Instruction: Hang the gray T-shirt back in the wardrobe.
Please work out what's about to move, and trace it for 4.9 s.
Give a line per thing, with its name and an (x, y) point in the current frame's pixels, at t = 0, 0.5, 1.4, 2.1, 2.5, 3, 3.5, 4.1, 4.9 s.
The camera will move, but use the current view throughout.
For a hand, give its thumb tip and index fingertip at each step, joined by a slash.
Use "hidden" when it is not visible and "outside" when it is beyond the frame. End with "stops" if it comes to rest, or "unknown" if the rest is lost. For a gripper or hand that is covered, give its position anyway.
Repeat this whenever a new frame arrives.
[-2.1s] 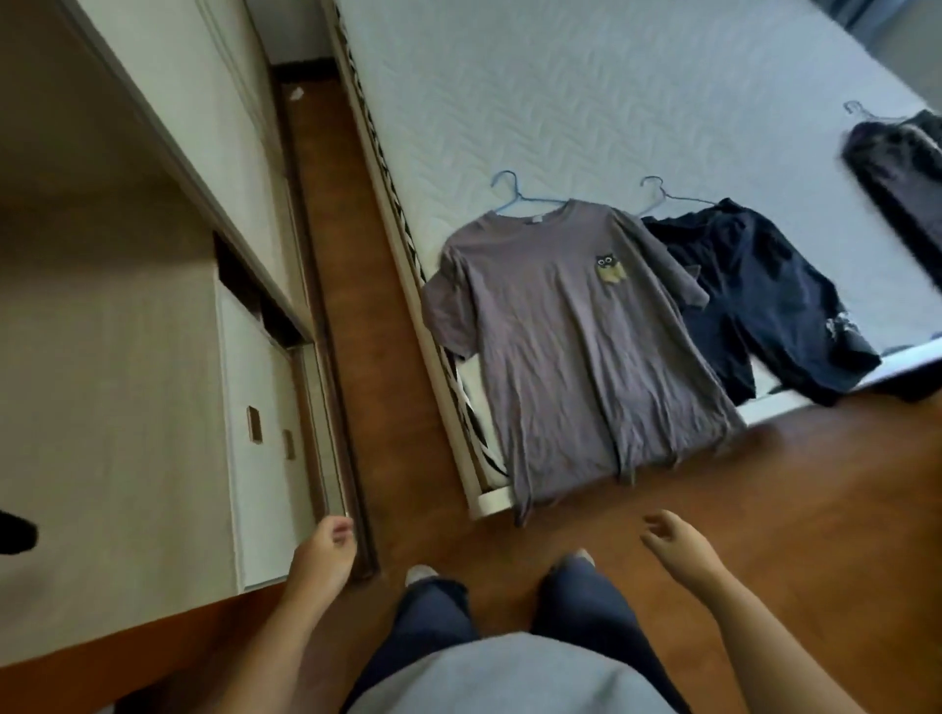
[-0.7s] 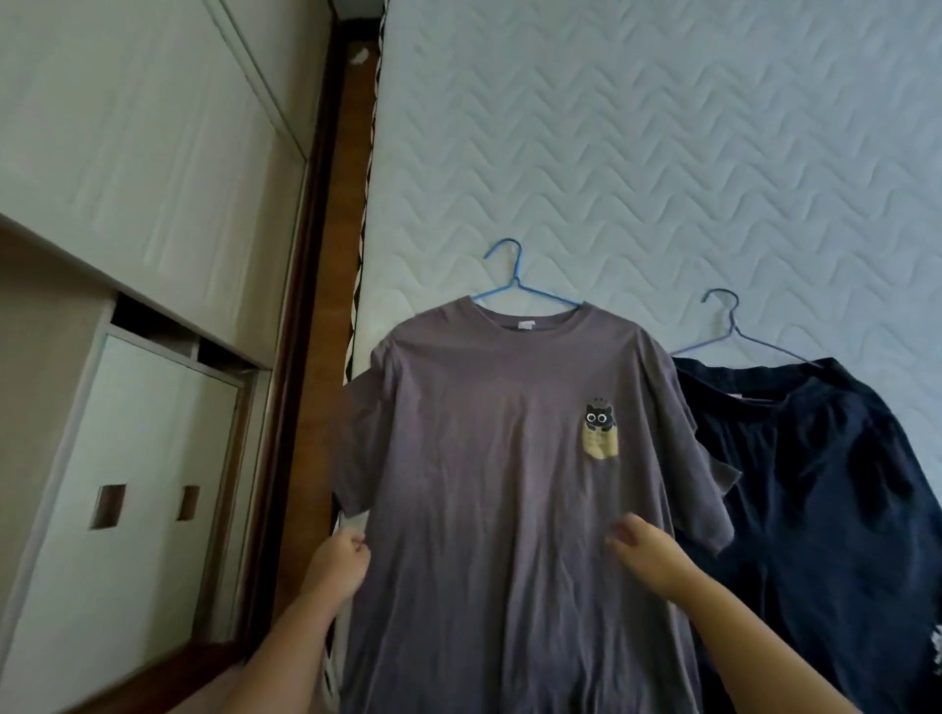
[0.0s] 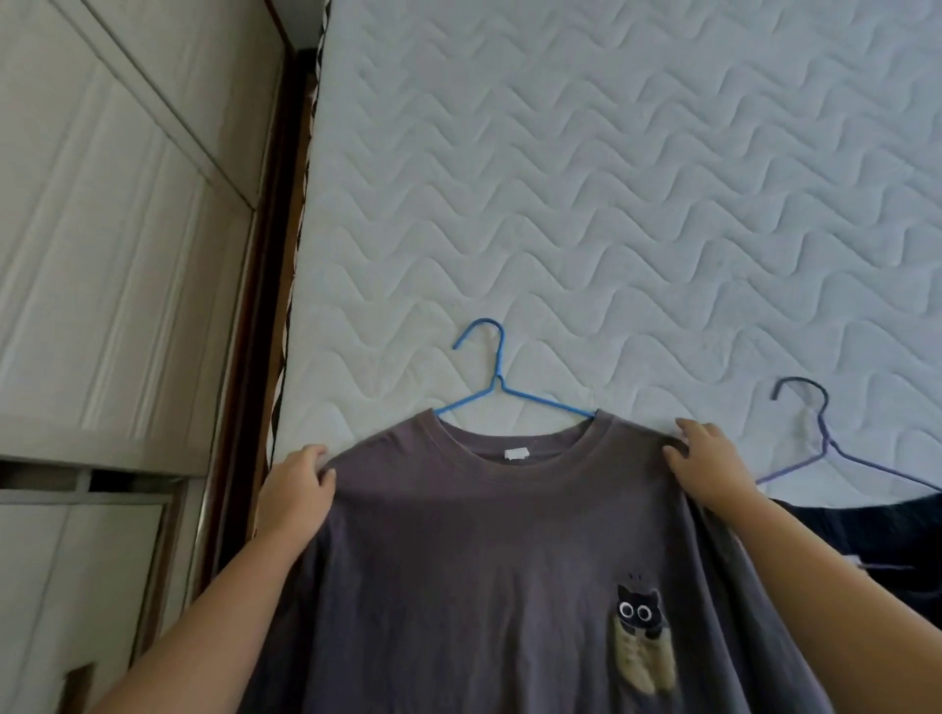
gray T-shirt on blue hanger: (503, 604) (499, 623) outside outside hidden hidden hidden hidden hidden
left hand: (326, 466)/(319, 448) (281, 521)/(280, 518) outside unknown
right hand: (667, 448)/(679, 422) (707, 462)/(702, 458) outside unknown

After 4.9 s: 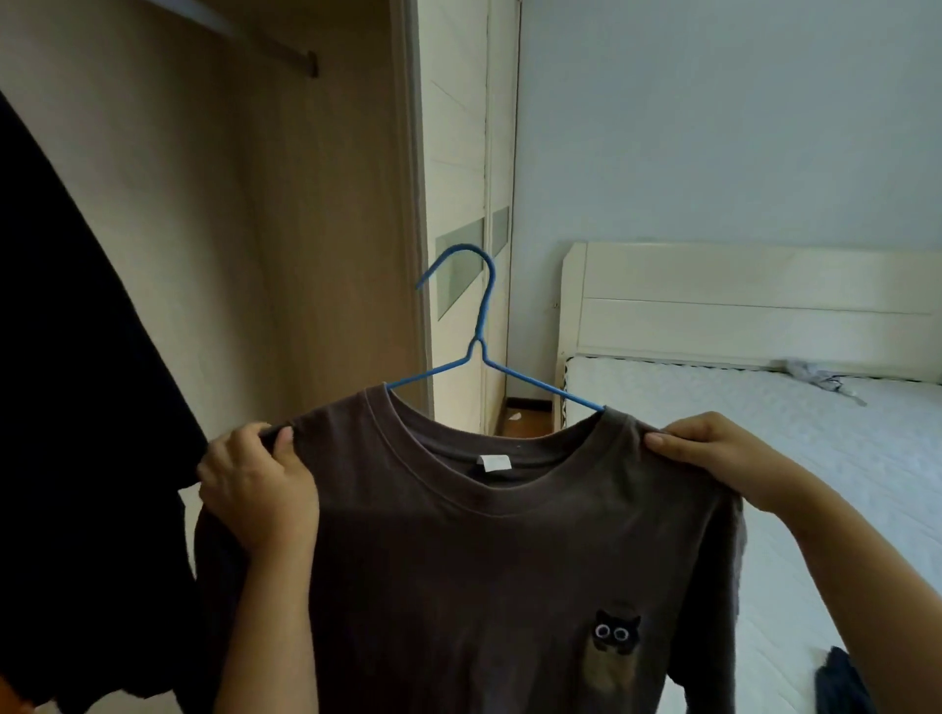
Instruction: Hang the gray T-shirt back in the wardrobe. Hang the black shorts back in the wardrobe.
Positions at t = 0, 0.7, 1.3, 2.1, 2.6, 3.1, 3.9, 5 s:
gray T-shirt on blue hanger: (478, 611) (323, 394) (93, 295) (179, 321) (257, 457) stops
left hand: (282, 435)/(262, 433) (100, 202)/(57, 142) outside (98, 308)/(48, 249) (276, 431)/(233, 388) outside outside outside
right hand: (630, 438)/(642, 474) (344, 261)/(351, 296) (107, 64)/(124, 111) (176, 229)/(195, 248) (403, 468)/(412, 454) outside unknown

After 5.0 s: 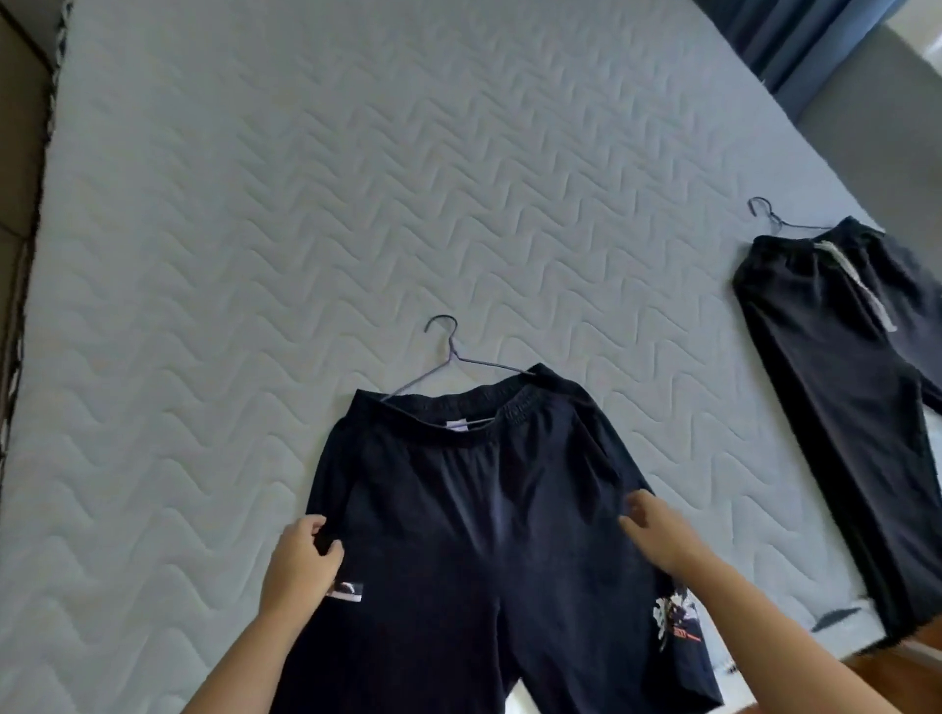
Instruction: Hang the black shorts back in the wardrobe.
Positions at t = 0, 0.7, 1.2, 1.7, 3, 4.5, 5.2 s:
black shorts on purple hanger: (486, 545) (480, 509) (489, 557) (524, 700) hidden outside outside
left hand: (334, 541)/(321, 518) (356, 422)/(332, 419) (344, 472)/(338, 485) outside unknown
right hand: (621, 521)/(626, 506) (558, 387)/(569, 383) (593, 433)/(597, 435) (665, 564)/(658, 557) unknown

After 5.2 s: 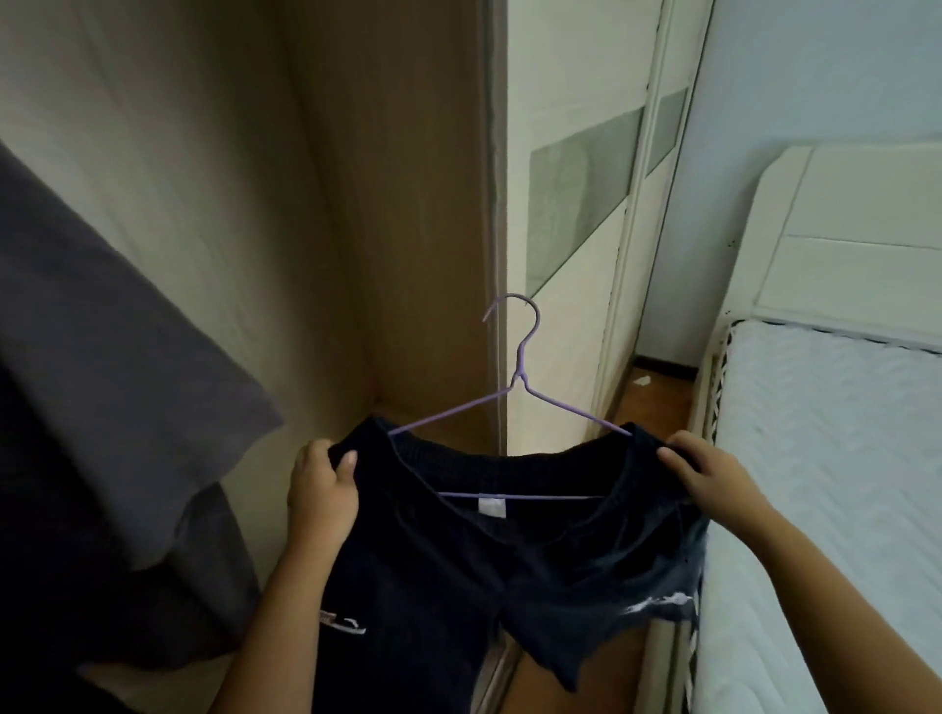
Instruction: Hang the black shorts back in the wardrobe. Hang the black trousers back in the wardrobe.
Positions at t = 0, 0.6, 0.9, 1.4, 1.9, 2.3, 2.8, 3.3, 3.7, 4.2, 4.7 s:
black shorts on purple hanger: (493, 574) (482, 414) (405, 346) (189, 212) (17, 233) (1, 257) (56, 231) (176, 269) (241, 375) hidden hidden
left hand: (346, 449)/(334, 447) (316, 281)/(293, 252) (200, 109)/(185, 53) outside outside outside outside (133, 503)/(89, 452) outside outside unknown
right hand: (656, 450)/(662, 464) (527, 289)/(522, 336) (401, 193)/(396, 238) outside outside outside outside (327, 477)/(335, 467) (384, 682)/(381, 656) outside unknown

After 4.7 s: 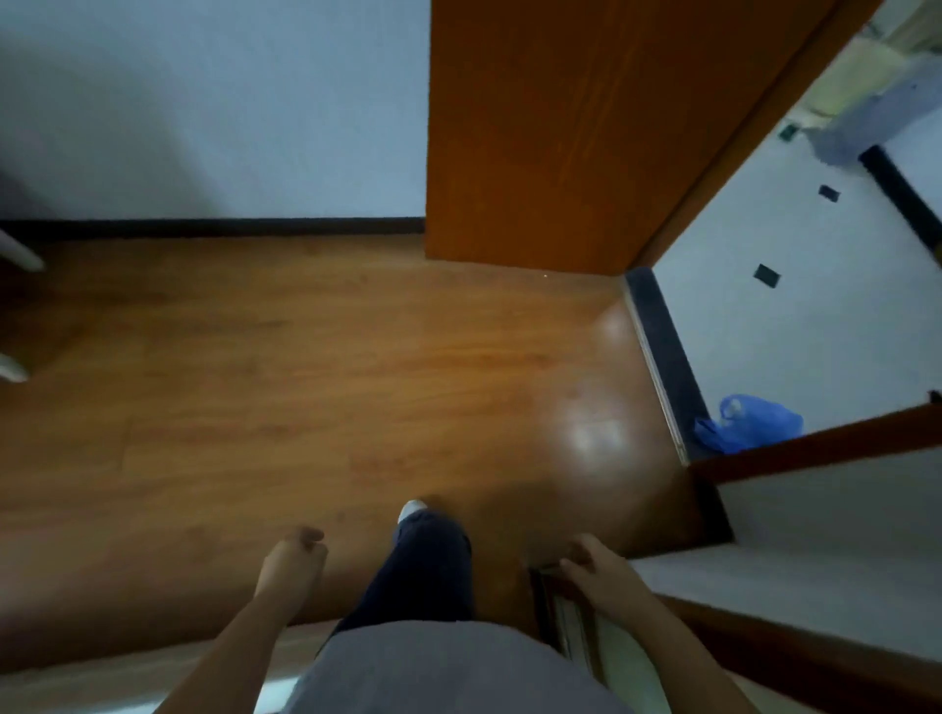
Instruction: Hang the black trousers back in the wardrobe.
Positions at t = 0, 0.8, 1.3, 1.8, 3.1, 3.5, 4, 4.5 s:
left hand: (315, 548)/(315, 538) (130, 618)/(150, 614) outside outside outside outside outside outside
right hand: (559, 556)/(562, 537) (353, 309)/(358, 317) (145, 244)/(165, 250) outside outside outside unknown

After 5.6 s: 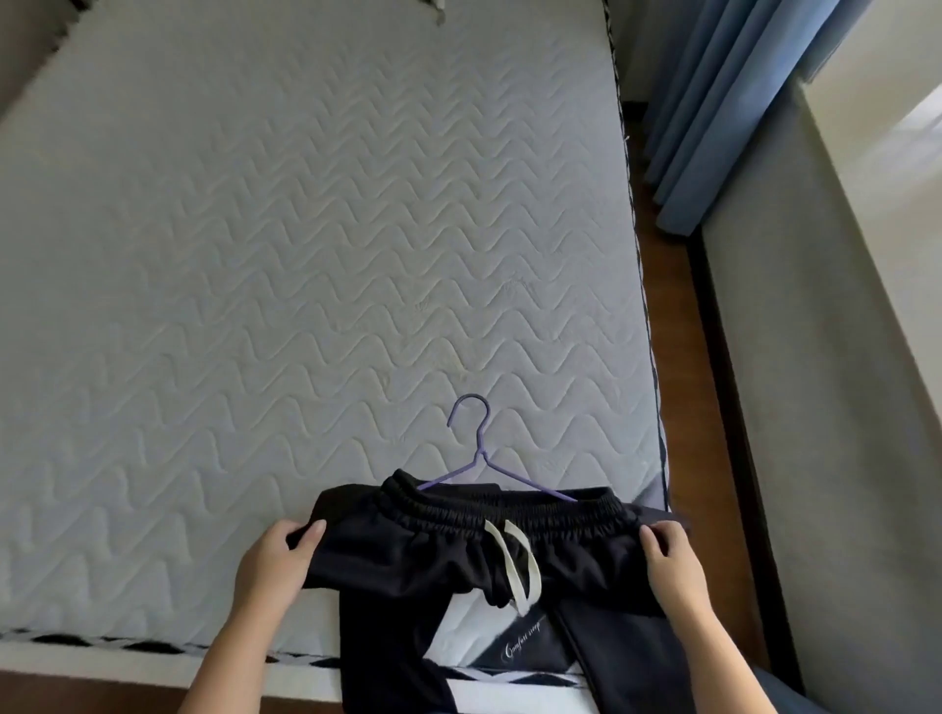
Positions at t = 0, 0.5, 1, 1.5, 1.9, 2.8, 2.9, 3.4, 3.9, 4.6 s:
black drawstring trousers on purple hanger: (493, 581) (457, 618) outside outside outside outside outside outside outside outside
left hand: (317, 519)/(303, 526) (139, 699)/(137, 697) outside unknown
right hand: (643, 530)/(643, 533) (557, 474)/(560, 481) (200, 642)/(216, 636) outside outside outside unknown

